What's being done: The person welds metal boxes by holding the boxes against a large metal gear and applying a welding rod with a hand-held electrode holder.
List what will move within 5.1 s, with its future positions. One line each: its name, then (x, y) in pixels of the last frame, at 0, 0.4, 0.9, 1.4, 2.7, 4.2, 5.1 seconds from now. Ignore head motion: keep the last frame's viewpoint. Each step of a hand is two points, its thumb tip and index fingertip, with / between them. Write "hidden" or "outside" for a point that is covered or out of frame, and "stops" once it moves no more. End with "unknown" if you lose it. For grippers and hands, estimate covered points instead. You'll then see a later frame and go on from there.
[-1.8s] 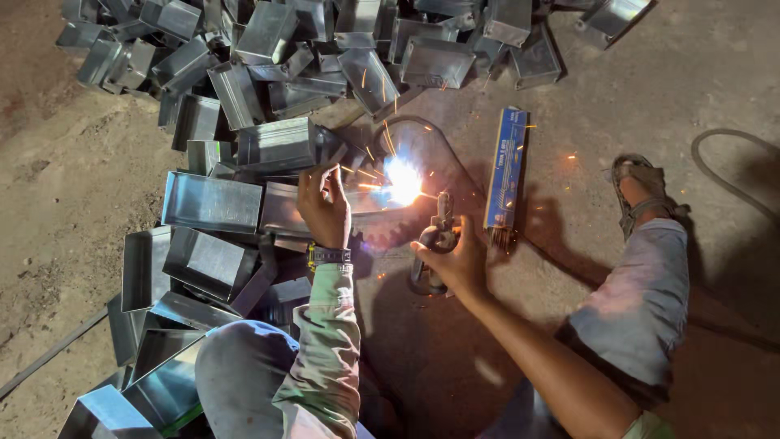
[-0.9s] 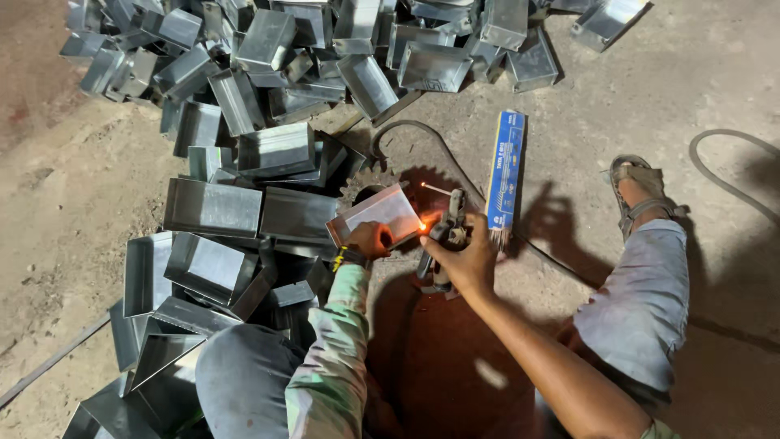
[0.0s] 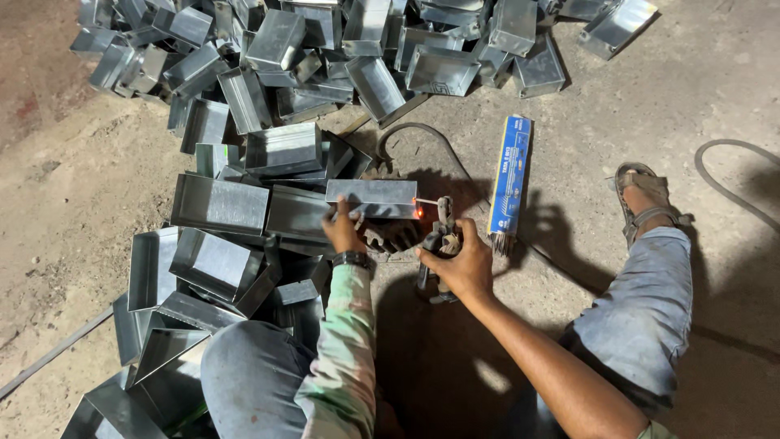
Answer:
welding electrode holder: (441, 237) (441, 237) (442, 235) (448, 229) (441, 241) (471, 219) (483, 228)
galvanized metal box: (372, 199) (370, 199) (370, 199) (370, 199) (375, 214) (377, 215) (185, 34)
left hand: (342, 199)/(338, 205) (315, 225)/(309, 229) (320, 228)/(311, 231) (342, 218)/(334, 219) (355, 184)/(349, 179) (381, 189)/(371, 168) (200, 103)/(165, 51)
right hand: (419, 251)/(453, 226) (418, 250)/(453, 226) (418, 251)/(451, 226) (425, 241)/(456, 224) (417, 254)/(453, 233) (449, 222)/(488, 210) (469, 219)/(509, 209)

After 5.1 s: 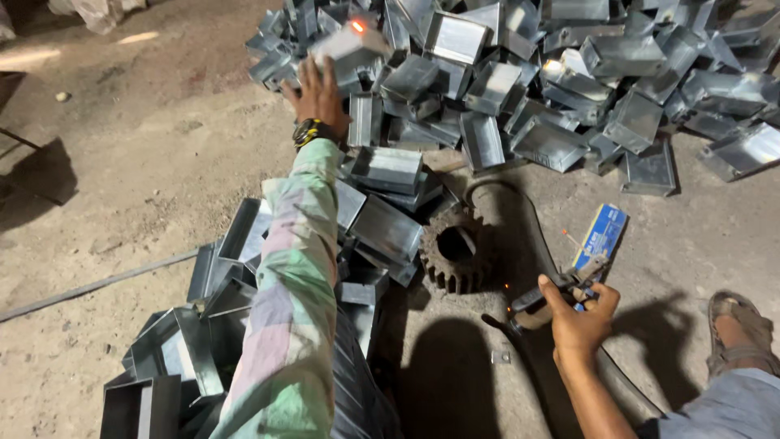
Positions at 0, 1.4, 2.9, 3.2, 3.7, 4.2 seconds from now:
welding electrode holder: (555, 293) (540, 282) (637, 290) (639, 293) (679, 308) (673, 313)
galvanized metal box: (344, 202) (312, 184) (332, 184) stops
galvanized metal box: (388, 168) (388, 168) (373, 149) (384, 155) (459, 346) (490, 405)
left hand: (334, 105)/(326, 58) (366, 212)/(353, 207) (387, 183)/(385, 183) (388, 180)/(385, 184) (458, 326)/(458, 321) (445, 269)/(442, 265)
right hand: (544, 279)/(587, 283) (528, 274)/(566, 274) (639, 284)/(668, 277) (644, 282)/(670, 282) (691, 295)/(721, 301) (697, 299)/(694, 298)

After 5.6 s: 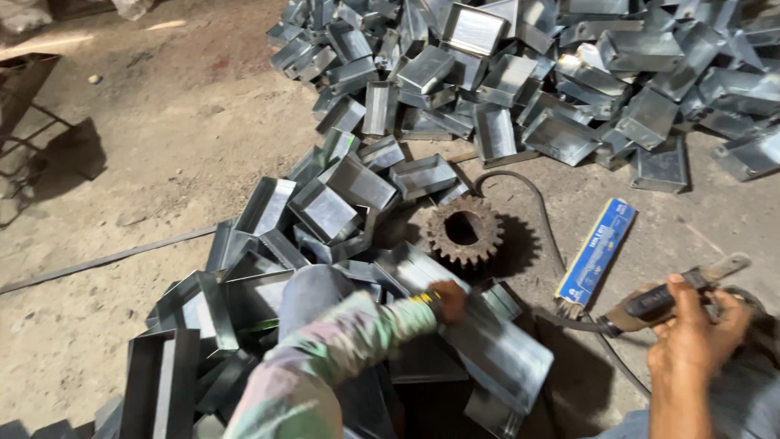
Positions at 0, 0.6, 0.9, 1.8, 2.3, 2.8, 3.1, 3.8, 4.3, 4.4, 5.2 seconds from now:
welding electrode holder: (664, 299) (649, 287) (646, 292) (650, 289) (659, 286) (623, 281) (613, 284) (557, 265) (496, 250) (496, 251) (497, 244)
galvanized metal box: (424, 363) (424, 363) (424, 363) (424, 363) (424, 363) (418, 358) (415, 354) (445, 189) stops
galvanized metal box: (360, 185) (360, 185) (370, 169) (364, 153) (450, 305) (437, 284) stops
galvanized metal box: (420, 278) (484, 347) stops
left hand: (463, 323)/(456, 315) (455, 235)/(445, 229) (371, 183)/(353, 159) (331, 134)/(328, 134) (449, 261)/(463, 253) (471, 317)/(471, 297) (478, 347)/(465, 329) (484, 216)/(494, 179) (380, 226)/(374, 210) stops
right hand: (673, 284)/(711, 294) (647, 279)/(683, 280) (651, 278)/(682, 271) (649, 264)/(684, 261) (662, 271)/(699, 278) (625, 267)/(662, 270) (612, 268)/(647, 271) (545, 259)/(577, 260) (476, 251)/(517, 237) (476, 252)/(515, 239) (475, 248)/(510, 237)

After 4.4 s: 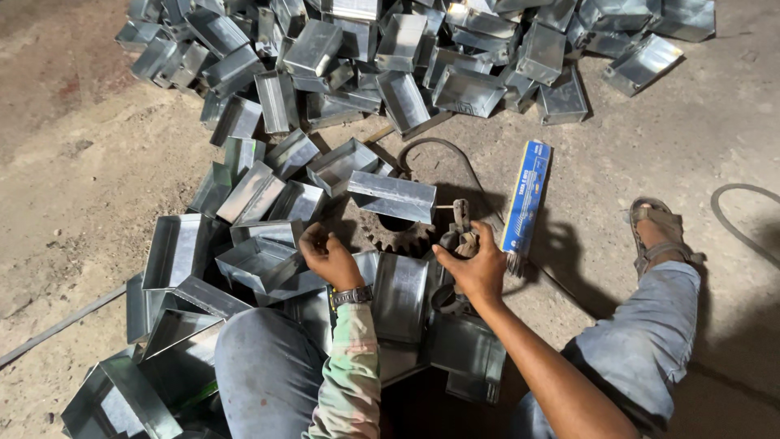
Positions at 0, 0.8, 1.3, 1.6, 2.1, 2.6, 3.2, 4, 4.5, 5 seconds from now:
welding electrode holder: (456, 241) (455, 234) (459, 234) (457, 235) (455, 238) (458, 238) (475, 234) (455, 238) (454, 245) (451, 238)
left hand: (329, 239)/(319, 226) (331, 239)/(319, 229) (326, 235)/(315, 228) (329, 239)/(318, 226) (329, 238)/(319, 226) (338, 234)/(326, 227) (375, 172)/(371, 166) (350, 174)/(348, 172) (330, 175)/(332, 171) (331, 175)/(332, 175)
right hand: (436, 248)/(471, 224) (434, 244)/(466, 224) (439, 242)/(468, 223) (434, 244)/(467, 226) (432, 246)/(464, 226) (437, 244)/(468, 224) (450, 240)/(476, 229) (429, 248)/(464, 236) (428, 251)/(457, 239) (425, 250)/(455, 234)

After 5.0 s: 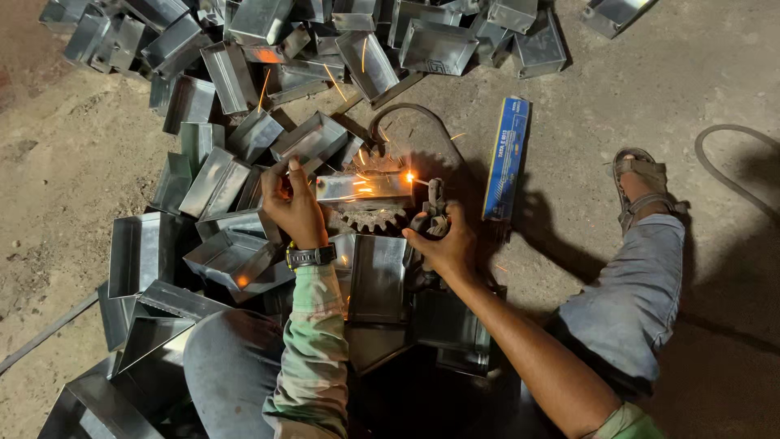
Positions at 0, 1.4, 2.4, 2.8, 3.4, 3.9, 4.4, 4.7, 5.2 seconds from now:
galvanized metal box: (364, 189) (374, 186) (367, 172) (373, 168) (366, 162) (366, 162) (371, 169) (372, 193) (377, 188)
left hand: (294, 162)/(295, 161) (374, 194)/(365, 159) (356, 175)/(354, 176) (363, 163)/(360, 163) (309, 178)/(297, 180) (322, 178)/(308, 177) (365, 155)/(353, 145) (380, 176)/(380, 171) (353, 160)/(349, 152)
right hand: (405, 232)/(435, 212) (416, 220)/(443, 210) (411, 232)/(449, 204) (409, 236)/(448, 207) (409, 234)/(443, 210) (408, 231)/(439, 207) (421, 219)/(454, 204) (415, 223)/(456, 203) (411, 232)/(450, 206)

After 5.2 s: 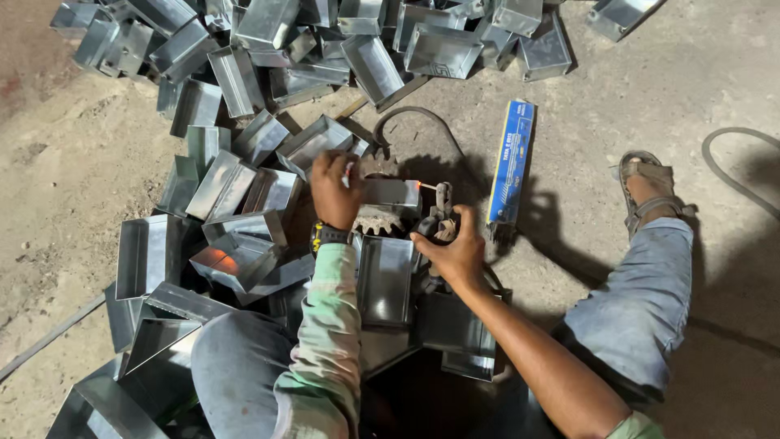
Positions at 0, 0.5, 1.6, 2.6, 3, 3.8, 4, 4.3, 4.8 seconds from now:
welding electrode holder: (438, 222) (438, 226) (558, 186) (599, 188) (498, 208) (466, 226) (448, 226) (438, 226) (430, 223)
galvanized metal box: (380, 193) (374, 193) (394, 189) outside hidden hidden hidden hidden hidden
galvanized metal box: (385, 282) (385, 282) (385, 282) (385, 282) (385, 282) (361, 205) (364, 189) stops
left hand: (357, 165)/(352, 157) (328, 154)/(323, 155) (381, 193)/(384, 167) (349, 56)/(344, 4) (364, 256)/(358, 253) (366, 195)/(361, 193) (371, 178)/(363, 175) (340, 203)/(335, 207) (308, 246)/(293, 248)
right hand: (415, 235)/(454, 210) (415, 237)/(449, 212) (557, 169)/(596, 173) (599, 170)/(634, 181) (484, 196)/(521, 186) (451, 217)/(485, 197) (429, 231)/(465, 205) (416, 238)/(450, 209) (410, 237)/(443, 208)

